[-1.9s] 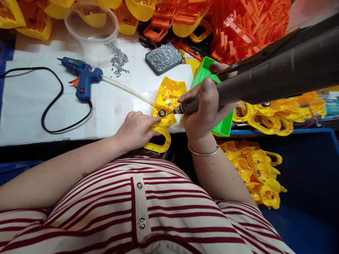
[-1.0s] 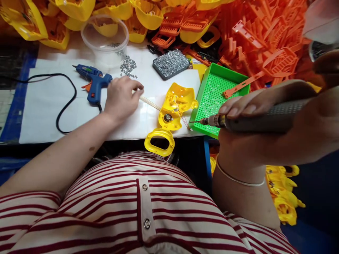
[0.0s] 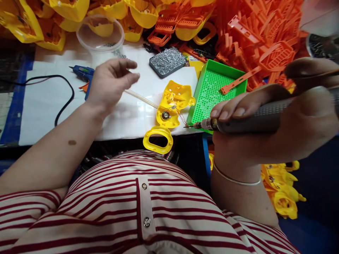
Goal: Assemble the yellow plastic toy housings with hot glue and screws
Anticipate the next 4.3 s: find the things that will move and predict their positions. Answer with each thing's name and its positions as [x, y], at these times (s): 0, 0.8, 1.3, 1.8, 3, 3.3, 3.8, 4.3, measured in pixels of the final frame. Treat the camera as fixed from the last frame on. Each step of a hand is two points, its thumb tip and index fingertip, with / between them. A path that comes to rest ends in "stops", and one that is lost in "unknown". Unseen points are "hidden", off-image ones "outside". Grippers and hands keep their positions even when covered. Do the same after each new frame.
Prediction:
grey electric screwdriver: [268, 118] [263, 124] hidden hidden hidden hidden hidden [253, 131]
left hand: [144, 74]/[135, 70] [156, 132]/[157, 113] [160, 141]/[160, 110] [161, 142]/[162, 137] [167, 140]/[165, 138] [168, 140]/[163, 136] [168, 141]/[163, 137] [167, 138]/[162, 123]

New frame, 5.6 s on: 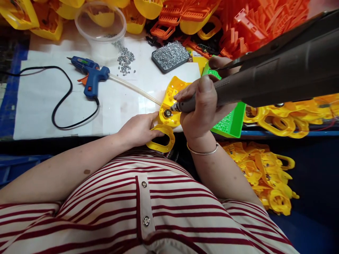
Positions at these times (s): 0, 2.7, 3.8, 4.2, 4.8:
grey electric screwdriver: [260, 80] outside stops
yellow toy housing with speaker and wires: [169, 114] [155, 115] [158, 119] [157, 120] [157, 122]
left hand: [161, 133]/[162, 122] [160, 118]/[160, 118] [158, 124]/[170, 96] [158, 126]/[167, 92] [166, 96]/[167, 95]
right hand: [195, 76]/[201, 65] [208, 139]/[212, 121] [186, 117]/[187, 119] [202, 109]/[199, 111] [184, 65]/[182, 71]

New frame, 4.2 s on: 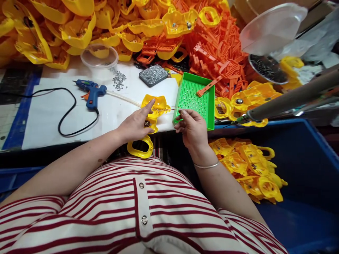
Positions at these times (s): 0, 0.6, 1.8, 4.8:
left hand: [151, 129]/[154, 100] [154, 103]/[154, 103] [152, 105]/[152, 105] [159, 109]/[159, 109]
right hand: [180, 108]/[181, 112] [162, 80]/[163, 84] [162, 110]/[158, 114] unknown

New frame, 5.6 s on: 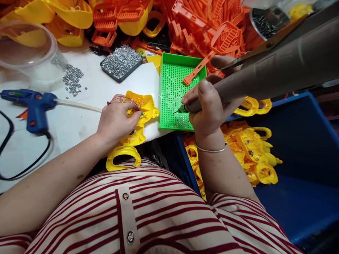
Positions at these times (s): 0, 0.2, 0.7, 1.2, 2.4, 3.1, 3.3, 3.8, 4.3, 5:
grey electric screwdriver: [257, 76] [257, 73] [229, 56] [215, 48] hidden [206, 47] [205, 54] [212, 53] hidden hidden
left hand: [138, 112]/[139, 111] [138, 111]/[138, 110] [136, 112]/[137, 110] [135, 109]/[135, 107] [135, 109]/[135, 108] [134, 109]/[136, 106] [134, 108]/[135, 106] [139, 112]/[139, 103] [143, 114]/[146, 109] [133, 101]/[131, 101]
right hand: [199, 87]/[217, 49] [205, 82]/[222, 48] [168, 59]/[169, 89] [159, 58]/[165, 86] unknown

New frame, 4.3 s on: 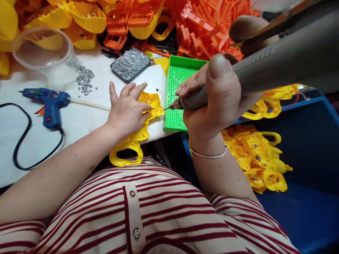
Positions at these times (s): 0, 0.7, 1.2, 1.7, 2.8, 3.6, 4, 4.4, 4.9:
grey electric screwdriver: [260, 69] [286, 75] [263, 55] [256, 32] [262, 41] [250, 41] hidden hidden hidden
left hand: [149, 114]/[152, 110] [140, 101]/[138, 101] [139, 102]/[137, 100] [138, 99]/[132, 97] [139, 103]/[141, 103] [140, 103]/[140, 105] [139, 114]/[134, 110] [146, 123]/[144, 118] [147, 125]/[143, 121]
right hand: [229, 41]/[195, 89] [238, 61]/[214, 84] [202, 53]/[190, 40] [196, 38]/outside [183, 47]/[177, 71] [178, 55]/[168, 71] unknown

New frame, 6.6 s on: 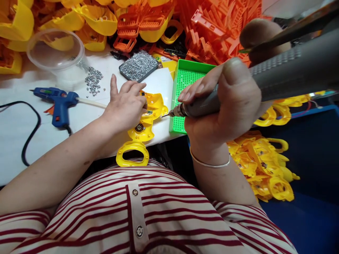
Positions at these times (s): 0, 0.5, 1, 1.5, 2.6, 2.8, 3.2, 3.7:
grey electric screwdriver: hidden [239, 56] [236, 55] [236, 51] [235, 55] [232, 53] [233, 51] [234, 51]
left hand: [144, 108]/[146, 110] [144, 107]/[147, 107] [146, 109]/[151, 107] [147, 108]/[151, 106] [147, 113]/[151, 111] [147, 113]/[153, 108] [147, 112]/[152, 109] [146, 112]/[151, 111]

